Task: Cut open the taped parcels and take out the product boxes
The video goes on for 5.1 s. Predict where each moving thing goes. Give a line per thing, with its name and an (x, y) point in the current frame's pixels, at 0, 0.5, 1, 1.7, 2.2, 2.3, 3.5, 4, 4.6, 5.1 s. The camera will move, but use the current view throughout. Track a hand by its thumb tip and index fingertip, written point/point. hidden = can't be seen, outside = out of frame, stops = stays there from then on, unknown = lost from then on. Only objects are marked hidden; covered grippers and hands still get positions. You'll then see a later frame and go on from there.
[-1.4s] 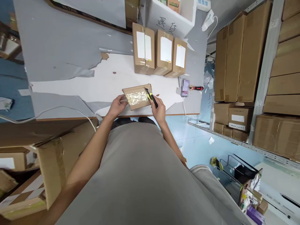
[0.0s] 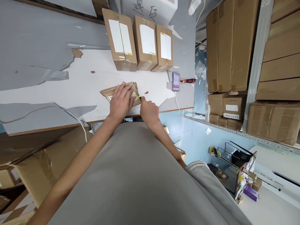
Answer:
taped cardboard parcel: (121, 95) (122, 95) (125, 95) (127, 97) (98, 107) (102, 107) (100, 107) (100, 108) (134, 100) (132, 96)
yellow and black utility knife: (140, 98) (141, 96) (147, 110) (125, 112) (128, 113) (131, 112) (126, 109) (135, 116) (159, 104) (153, 102)
left hand: (136, 96)/(137, 88) (138, 97)/(138, 88) (137, 95)/(140, 87) (128, 113)/(111, 85) (128, 112)/(123, 92) (129, 112)/(126, 95) (126, 108)/(126, 94) (131, 114)/(126, 96) (131, 115)/(126, 92) (145, 108)/(140, 89)
right hand: (144, 103)/(140, 100) (145, 103)/(141, 102) (148, 111)/(146, 111) (124, 116)/(125, 106) (125, 115)/(127, 107) (129, 115)/(130, 108) (129, 113)/(128, 112) (134, 118)/(133, 117) (158, 102)/(156, 100) (152, 100)/(151, 99)

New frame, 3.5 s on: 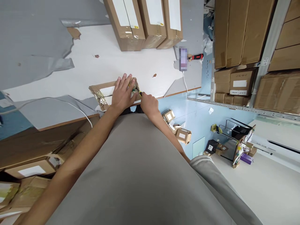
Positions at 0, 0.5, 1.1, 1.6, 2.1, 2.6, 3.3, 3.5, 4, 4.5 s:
taped cardboard parcel: (115, 94) (116, 95) (147, 83) (146, 78) (135, 84) (145, 81) (145, 80) (146, 80) (146, 80) (148, 81)
yellow and black utility knife: (140, 93) (149, 100) (170, 85) (162, 85) (156, 82) (164, 73) (141, 83) (139, 82) (165, 76) (165, 82)
left hand: (140, 93)/(138, 78) (146, 98)/(137, 80) (146, 98)/(139, 74) (160, 90)/(152, 70) (133, 92)/(124, 79) (136, 85)/(127, 80) (136, 83)/(132, 82) (137, 82)/(132, 81) (134, 84)/(131, 81) (142, 85)/(137, 80)
right hand: (144, 97)/(142, 97) (149, 102)/(147, 101) (169, 83)/(166, 82) (161, 82)/(159, 81) (154, 75)/(151, 77) (164, 75)/(161, 71) (148, 83)/(142, 82) (140, 84)/(139, 83) (171, 77)/(166, 77) (168, 84)/(162, 80)

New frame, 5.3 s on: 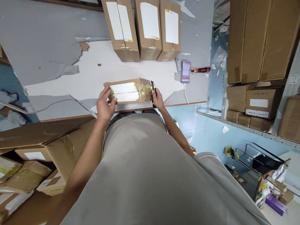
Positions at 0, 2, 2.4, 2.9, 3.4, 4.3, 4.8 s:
taped cardboard parcel: (129, 92) (125, 93) (125, 94) (119, 91) (118, 92) (119, 91) (121, 91)
yellow and black utility knife: hidden (146, 98) (158, 101) (147, 90) (141, 91) stops
left hand: (120, 97)/(113, 88) (142, 98)/(143, 86) (144, 102)/(135, 82) (128, 104)/(113, 81) (126, 100)/(105, 74) (135, 96)/(134, 79) (136, 96)/(135, 80)

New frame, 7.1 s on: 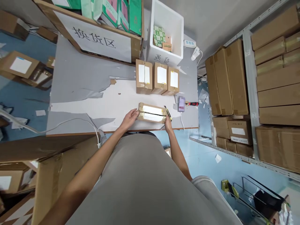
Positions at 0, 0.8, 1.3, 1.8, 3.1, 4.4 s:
taped cardboard parcel: (152, 114) (141, 116) (142, 114) (139, 113) stops
green and pink product box: hidden (143, 120) (143, 120) (143, 120) (146, 120) (149, 116)
left hand: (139, 111)/(138, 109) (131, 120)/(127, 121) (133, 121)/(139, 113) (137, 122)/(142, 119) (148, 115)/(147, 111) (141, 115)/(145, 114)
right hand: (165, 112)/(161, 111) (153, 110)/(152, 112) (154, 105)/(154, 106) (141, 114)/(141, 112) (144, 126)/(148, 108) (146, 125)/(149, 110)

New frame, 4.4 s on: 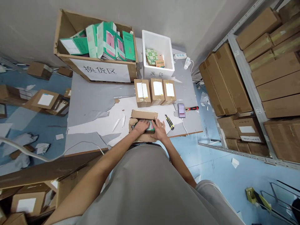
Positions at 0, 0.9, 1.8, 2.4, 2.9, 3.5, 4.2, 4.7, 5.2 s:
green and pink product box: (149, 127) (150, 121) (79, 143) (65, 149) outside outside outside outside (38, 18)
left hand: (144, 127)/(148, 125) (142, 126)/(144, 122) (121, 117)/(126, 110) (114, 117)/(119, 118) (109, 126)/(119, 127) (132, 159)/(129, 151) (127, 148)/(123, 133) (105, 126)/(107, 117) (81, 58)/(81, 55)
right hand: (149, 136)/(151, 120) (156, 127)/(153, 117) (140, 135)/(139, 136) (127, 151)/(131, 139) (132, 164)/(133, 155) (144, 194)/(151, 170) (135, 170)/(143, 156) (108, 126)/(120, 119) (82, 64)/(82, 62)

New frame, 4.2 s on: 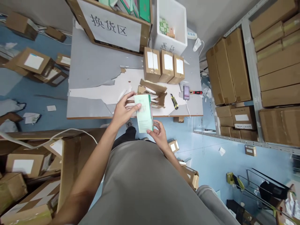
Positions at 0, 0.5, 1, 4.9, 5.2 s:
taped cardboard parcel: (153, 95) (153, 95) (153, 95) (187, 165) (181, 162)
green and pink product box: (144, 113) (124, 66) outside hidden hidden
left hand: (142, 106)/(136, 94) (119, 81)/(118, 76) outside (188, 156)/(186, 155) (177, 141)/(176, 138)
right hand: (146, 130)/(152, 122) (124, 80)/(132, 80) (96, 4)/(95, 3) unknown

